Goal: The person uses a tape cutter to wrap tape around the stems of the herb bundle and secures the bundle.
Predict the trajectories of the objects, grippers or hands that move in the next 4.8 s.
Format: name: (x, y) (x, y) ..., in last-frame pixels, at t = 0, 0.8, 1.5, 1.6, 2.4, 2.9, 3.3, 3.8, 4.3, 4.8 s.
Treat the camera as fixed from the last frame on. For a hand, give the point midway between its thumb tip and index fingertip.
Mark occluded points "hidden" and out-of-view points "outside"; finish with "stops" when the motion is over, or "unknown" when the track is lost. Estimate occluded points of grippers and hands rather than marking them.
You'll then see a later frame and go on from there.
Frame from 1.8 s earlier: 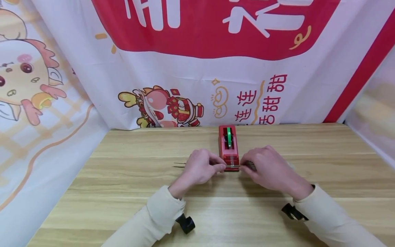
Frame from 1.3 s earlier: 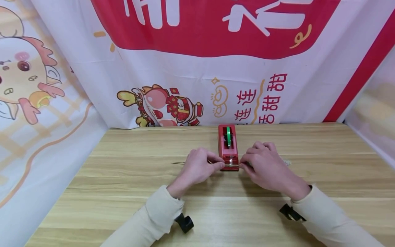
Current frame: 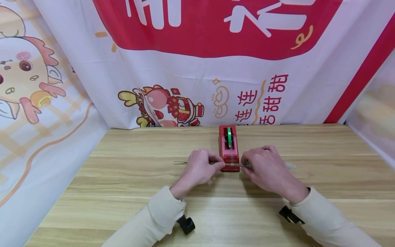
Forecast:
left hand: (222, 164) (221, 162) (221, 161) (221, 161) (222, 161) (222, 161) (222, 161) (229, 152) stops
right hand: (238, 168) (238, 166) (237, 164) (237, 164) (236, 165) (231, 164) stops

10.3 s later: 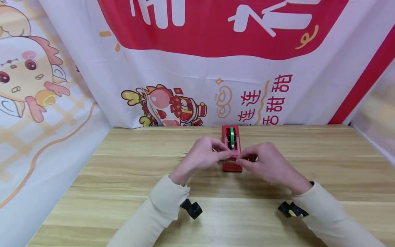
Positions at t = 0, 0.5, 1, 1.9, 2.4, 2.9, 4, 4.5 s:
dried herb bundle with thin stems: (238, 161) (238, 160) (239, 162) (238, 160) (240, 160) (241, 159) (241, 181) (243, 186)
left hand: (228, 154) (229, 160) (229, 160) (229, 161) (230, 162) (230, 163) (217, 182) (204, 184)
right hand: (234, 163) (233, 159) (235, 165) (234, 162) (235, 162) (237, 161) (265, 179) (266, 184)

